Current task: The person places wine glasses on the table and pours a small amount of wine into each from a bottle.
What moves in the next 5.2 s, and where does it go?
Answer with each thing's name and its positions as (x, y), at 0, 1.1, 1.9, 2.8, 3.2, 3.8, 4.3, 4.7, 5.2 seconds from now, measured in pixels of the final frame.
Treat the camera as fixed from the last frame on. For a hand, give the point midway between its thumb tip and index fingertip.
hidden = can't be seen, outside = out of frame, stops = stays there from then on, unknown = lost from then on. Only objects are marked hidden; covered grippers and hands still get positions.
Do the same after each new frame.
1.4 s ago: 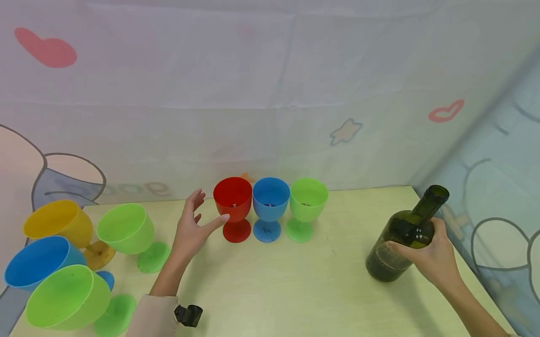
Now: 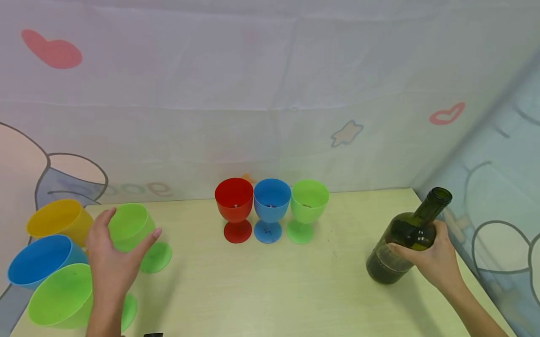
green plastic goblet: (137, 236) (137, 236) (134, 236) (136, 234) (150, 232) (179, 236) (208, 241) (234, 244) (253, 248)
dark green wine bottle: (405, 240) (405, 240) (405, 240) (405, 240) (404, 239) (400, 239) (393, 238) (383, 240) (369, 243)
left hand: (142, 215) (128, 218) (128, 219) (132, 217) (148, 214) (179, 218) (210, 225) (235, 230) (254, 237)
right hand: (399, 228) (399, 228) (399, 228) (398, 228) (396, 228) (392, 227) (384, 229) (372, 233) (359, 238)

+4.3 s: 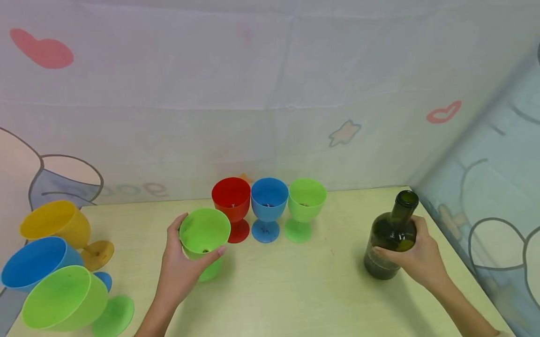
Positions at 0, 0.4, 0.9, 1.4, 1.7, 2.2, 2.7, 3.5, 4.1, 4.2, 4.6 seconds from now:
green plastic goblet: (205, 242) (231, 245) (251, 248) (265, 253) (270, 257) stops
dark green wine bottle: (391, 237) (380, 238) (366, 241) (351, 246) (346, 249) (347, 250) (351, 251) (361, 239) (367, 236) stops
left hand: (207, 225) (232, 230) (251, 237) (265, 245) (269, 248) stops
right hand: (381, 228) (369, 231) (357, 237) (344, 243) (339, 245) (335, 246) (334, 246) (339, 238) (343, 234) stops

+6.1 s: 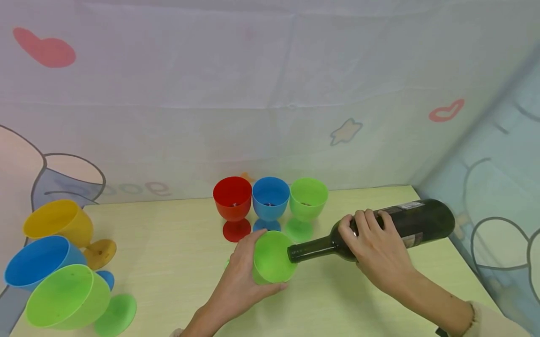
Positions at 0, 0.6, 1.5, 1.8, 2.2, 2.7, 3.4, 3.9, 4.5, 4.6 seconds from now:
green plastic goblet: (274, 257) (274, 258) (275, 258) (275, 259) (275, 259) (275, 259) (274, 259) (272, 258) (263, 253) (259, 252)
dark green wine bottle: (375, 231) (377, 230) (378, 229) (378, 229) (379, 230) (379, 230) (375, 239) (371, 248) stops
right hand: (347, 227) (347, 226) (349, 225) (349, 226) (349, 227) (349, 227) (348, 238) (347, 245) (351, 243) (353, 240)

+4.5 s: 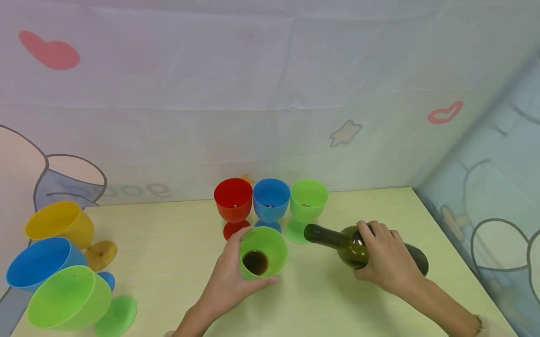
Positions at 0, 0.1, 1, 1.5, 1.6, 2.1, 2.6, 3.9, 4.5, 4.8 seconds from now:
green plastic goblet: (262, 255) (259, 254) (222, 240) (204, 234) (201, 231) (190, 226) (191, 218) (196, 212) stops
dark green wine bottle: (369, 249) (370, 248) (384, 235) (392, 234) (392, 233) (394, 234) stops
left hand: (263, 245) (261, 243) (224, 228) (206, 219) (203, 216) (190, 208) (190, 201) (192, 194) unknown
right hand: (350, 244) (352, 242) (372, 226) (381, 221) (382, 221) (384, 221) (385, 221) (387, 222) stops

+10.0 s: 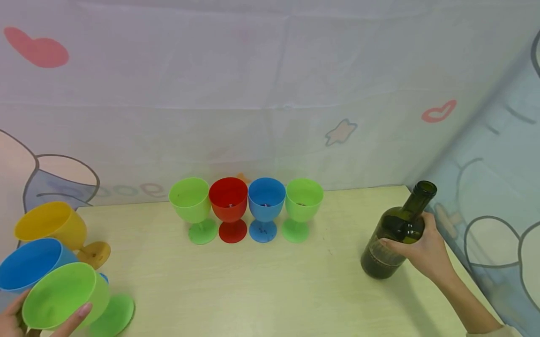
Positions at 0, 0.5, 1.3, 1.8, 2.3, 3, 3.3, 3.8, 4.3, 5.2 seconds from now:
green plastic goblet: (79, 301) (108, 285) (174, 262) (209, 258) (223, 257) (241, 254) (245, 256) (250, 254) (257, 254) (265, 258)
dark green wine bottle: (397, 234) (394, 234) (390, 234) (379, 234) (364, 237) (352, 240) (348, 240) (345, 239) (351, 245) (360, 243)
left hand: (69, 286) (101, 270) (174, 246) (210, 244) (225, 243) (242, 240) (246, 242) (252, 243) (259, 246) (265, 251)

